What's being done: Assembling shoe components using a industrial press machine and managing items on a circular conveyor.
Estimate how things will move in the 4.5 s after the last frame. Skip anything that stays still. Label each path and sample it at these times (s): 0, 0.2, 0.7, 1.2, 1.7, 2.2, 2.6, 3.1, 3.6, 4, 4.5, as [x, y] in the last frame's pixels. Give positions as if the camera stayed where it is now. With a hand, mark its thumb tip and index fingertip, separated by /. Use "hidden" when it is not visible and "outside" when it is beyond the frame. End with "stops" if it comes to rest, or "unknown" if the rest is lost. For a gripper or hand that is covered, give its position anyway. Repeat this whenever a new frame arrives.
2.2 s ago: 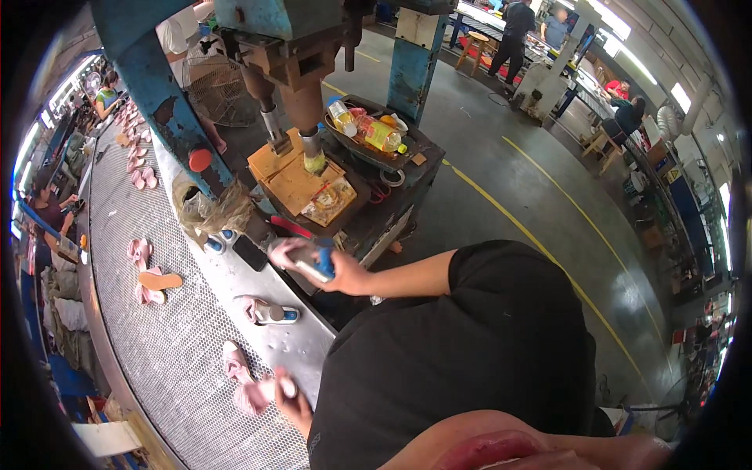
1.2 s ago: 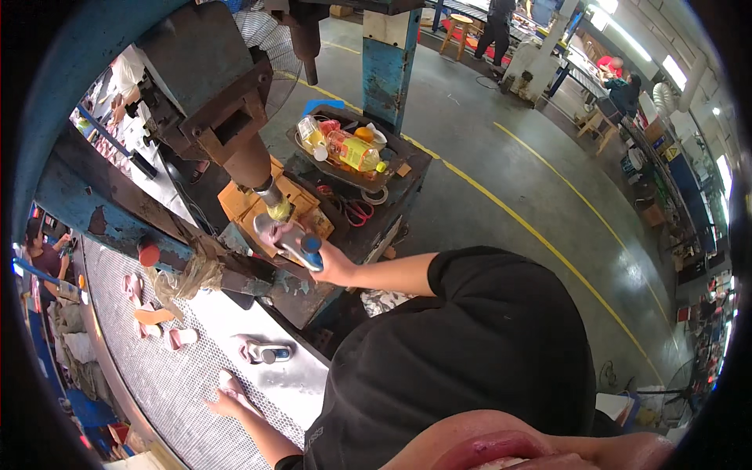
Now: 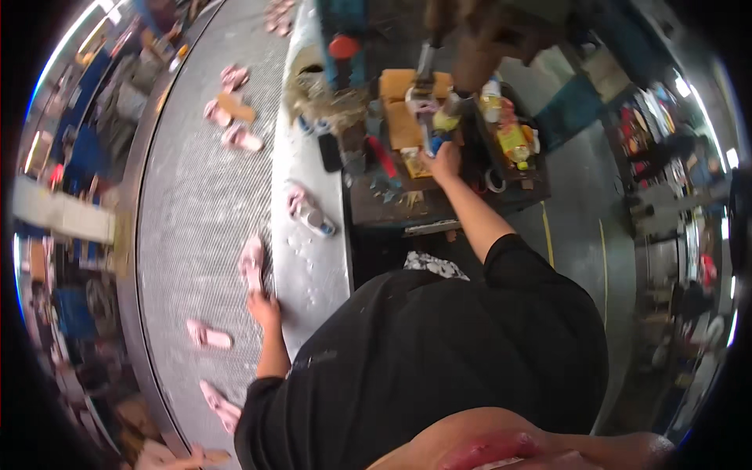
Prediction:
metal shoe last with blue heel: [427, 121] [426, 126] [426, 126] [426, 126] [426, 126] [418, 123] [348, 215] [289, 256] stops
metal shoe last with blue heel: [310, 211] [310, 211] [304, 211] [288, 223] [391, 210] [453, 195] [424, 130] [428, 127] [436, 118] [430, 124] [315, 202]
pink bow sandal: [423, 108] [418, 109] [418, 109] [418, 109] [418, 109] [410, 108] [346, 205] [284, 247] stops
pink bow sandal: [251, 263] [252, 275] [229, 287] [266, 246] [371, 195] [449, 180] [421, 117] [428, 111] [435, 102] [432, 109] [311, 170]
pink bow sandal: [301, 203] [301, 203] [294, 202] [268, 208] [210, 174] stops
pink bow sandal: [209, 335] [209, 335] [209, 335] [209, 335] [209, 335] [209, 335] [209, 335] [209, 335] [196, 303] [213, 269] [279, 234]
left hand: [272, 297]/[258, 291] [269, 301]/[245, 296] [253, 300]/[255, 290] [270, 259]/[268, 243] [380, 213]/[388, 217] [429, 159]/[417, 140] [364, 260]/[350, 237] [325, 278]/[303, 267] [231, 295]/[218, 303] [234, 276]/[228, 279] [309, 232]/[313, 220]
right hand: [419, 155]/[440, 143] [383, 212]/[384, 189] [320, 243]/[317, 209] [302, 263]/[290, 228] [393, 253]/[398, 213] [445, 240]/[459, 213] [421, 167]/[432, 145] [424, 153]/[434, 130] [435, 137]/[457, 123] [425, 157]/[445, 142] [343, 242]/[337, 209]

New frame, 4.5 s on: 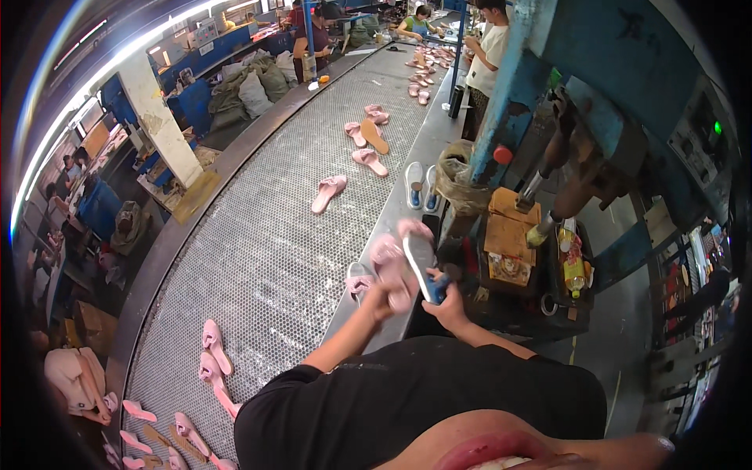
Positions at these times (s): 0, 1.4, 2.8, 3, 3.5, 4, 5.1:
metal shoe last with blue heel: [421, 261] [511, 240] [485, 278] [441, 269] [467, 279] [511, 246] [526, 224]
pink bow sandal: [414, 237] [366, 164] stops
pink bow sandal: [391, 268] [513, 227] [487, 267] [439, 251] [362, 201] stops
pink bow sandal: [215, 345] [215, 345] [261, 304] [401, 293] [467, 264] [515, 232] [522, 215]
left hand: [395, 284]/[402, 277] [378, 317]/[370, 298] [279, 317]/[283, 312] [401, 305]/[414, 299] [472, 292]/[468, 284] [445, 332]/[446, 326] [287, 353]/[278, 345]
right hand: [425, 303]/[433, 275] [498, 266]/[513, 263] [470, 301]/[489, 285] [434, 298]/[448, 273] [466, 316]/[476, 290] [498, 272]/[513, 254] [516, 241]/[533, 239]

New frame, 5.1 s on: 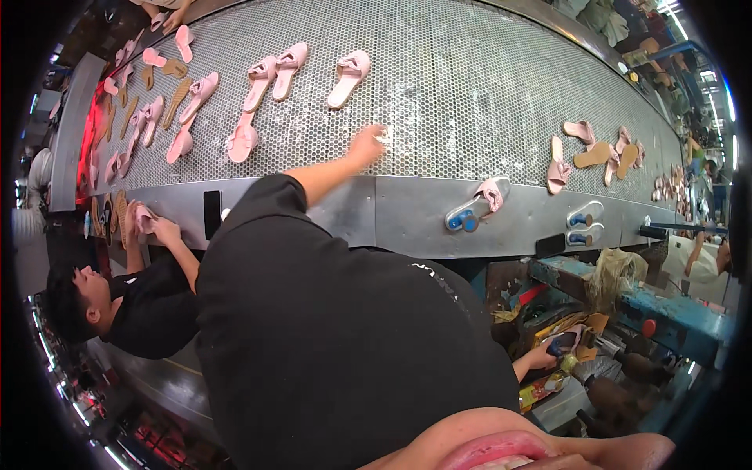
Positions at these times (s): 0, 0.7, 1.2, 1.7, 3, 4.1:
metal shoe last with blue heel: [568, 342] [542, 329] [538, 333] [529, 285] [559, 331] [558, 337]
pink bow sandal: [577, 337] [549, 325] [545, 329] [529, 254] [578, 149] [578, 149]
pink bow sandal: [348, 78] [348, 78] [348, 78] [348, 78] [348, 78] [420, 100]
pink bow sandal: [289, 69] [289, 69] [315, 75] [523, 276] [572, 331] [569, 334]
left hand: [378, 143]/[381, 129] [289, 81]/[276, 73] [318, 95]/[309, 90] [484, 271]/[488, 275] [442, 259]/[447, 256] [391, 124]/[394, 120]
right hand: [552, 337]/[553, 352] [514, 320]/[520, 338] [508, 324]/[520, 341] [497, 279]/[524, 283] [536, 322]/[543, 335] [456, 233]/[480, 225]

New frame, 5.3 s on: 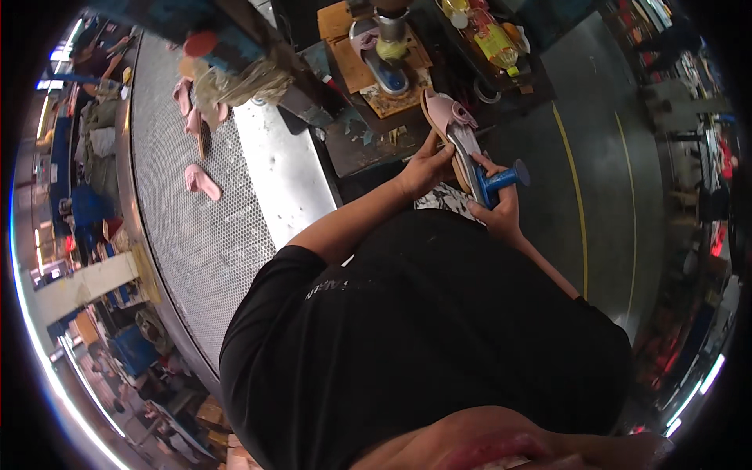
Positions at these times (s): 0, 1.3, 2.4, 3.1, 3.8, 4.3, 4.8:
metal shoe last with blue heel: [466, 153] [376, 64] [363, 39] [317, 161] [320, 178] [372, 60] [377, 63]
metal shoe last with blue heel: [380, 56] [290, 217] stops
pink bow sandal: [451, 129] [378, 47] [365, 18] [331, 115] [195, 171] stops
pink bow sandal: [368, 41] [283, 209] stops
pink bow sandal: [271, 370] [271, 370] [258, 346] [266, 267] [322, 146] [374, 42] [378, 37]
left hand: [451, 145]/[453, 123] [329, 235]/[302, 229] [265, 335]/[264, 349] [294, 251]/[292, 233] [364, 165]/[361, 148] [305, 215]/[286, 206] [315, 208]/[303, 200]
right hand: [471, 206]/[486, 176] [393, 99]/[398, 67] [389, 56]/[411, 46] [354, 162]/[354, 130] [369, 190]/[361, 153] [396, 93]/[396, 60] [394, 71]/[413, 45]

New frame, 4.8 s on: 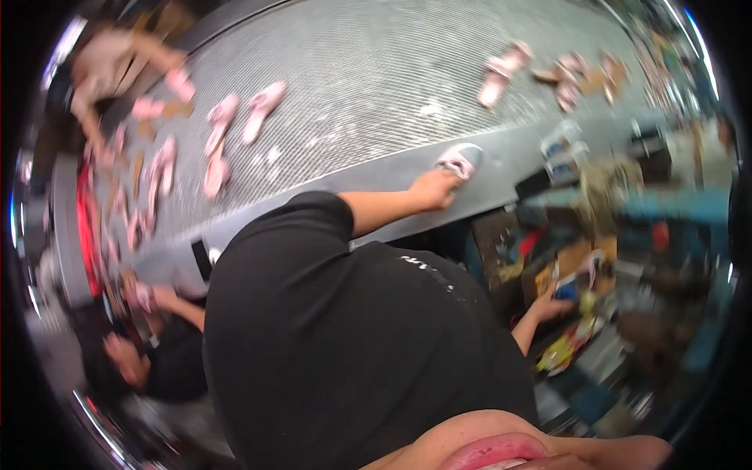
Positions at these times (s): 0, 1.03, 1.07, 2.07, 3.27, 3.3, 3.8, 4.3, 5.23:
metal shoe last with blue heel: [576, 282] [556, 274] [551, 275] [558, 281] [575, 272] stops
metal shoe last with blue heel: [454, 168] [454, 168] [454, 168] [454, 168] [454, 168] [454, 168] [454, 168] [460, 171] [534, 255]
pink bow sandal: [457, 164] [457, 164] [457, 164] [457, 164] [457, 164] [457, 164] [457, 164] [467, 160] [482, 74]
pink bow sandal: [586, 275] [565, 268] [562, 268] [453, 77] [453, 77] [453, 77] [453, 77] [453, 77] hidden
pink bow sandal: [263, 110] [263, 110] [263, 110] [263, 110] [263, 110] [263, 110] [263, 110] [313, 66] [579, 262]
pink bow sandal: [221, 122] [235, 77] [241, 76] [571, 277] [587, 265] stops
left hand: [451, 196]/[458, 184] [257, 99]/[253, 94] [269, 98]/[267, 94] [509, 257]/[514, 249] [418, 221]/[427, 216] [417, 221]/[426, 215] [320, 121]/[288, 114] [318, 92]/[316, 91] [514, 242]/[519, 233]
right hand: [556, 279]/[571, 293] [531, 274]/[546, 293] [524, 274]/[542, 291] [522, 281]/[549, 286] [546, 269]/[558, 284] [545, 270]/[557, 284] [437, 229]/[471, 215] [441, 206]/[464, 190] [478, 273]/[504, 272]

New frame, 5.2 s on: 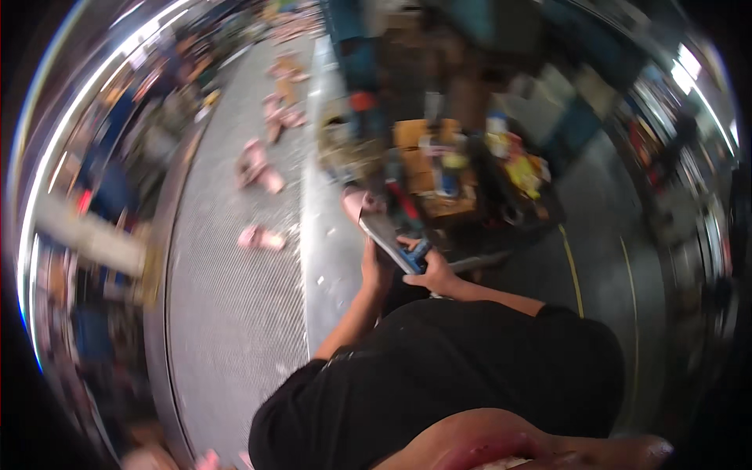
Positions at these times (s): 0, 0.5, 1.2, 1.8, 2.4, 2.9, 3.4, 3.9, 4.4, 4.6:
metal shoe last with blue heel: [443, 167] [437, 167] [350, 279] [321, 299] [327, 296] stops
metal shoe last with blue heel: [385, 234] [506, 235] [442, 175] [435, 168] [442, 158] [436, 168] stops
pink bow sandal: [368, 213] [511, 218] [437, 163] [430, 155] [441, 144] [439, 151] [453, 146] [460, 145] [454, 145] [453, 145]
pink bow sandal: [437, 152] [431, 149] [348, 265] [315, 288] [325, 284] [325, 284] hidden hidden hidden hidden
left hand: [387, 240]/[385, 230] [449, 196]/[431, 174] [371, 311]/[351, 291] [346, 325]/[325, 315] [329, 290]/[318, 275] [322, 292]/[312, 283] [319, 299]/[311, 288] [312, 297]/[306, 290] stops
right hand: [407, 279]/[411, 253] [484, 269]/[500, 248] [441, 210]/[453, 189] [432, 195]/[447, 179] [432, 184]/[449, 169] [428, 203]/[442, 175] stops

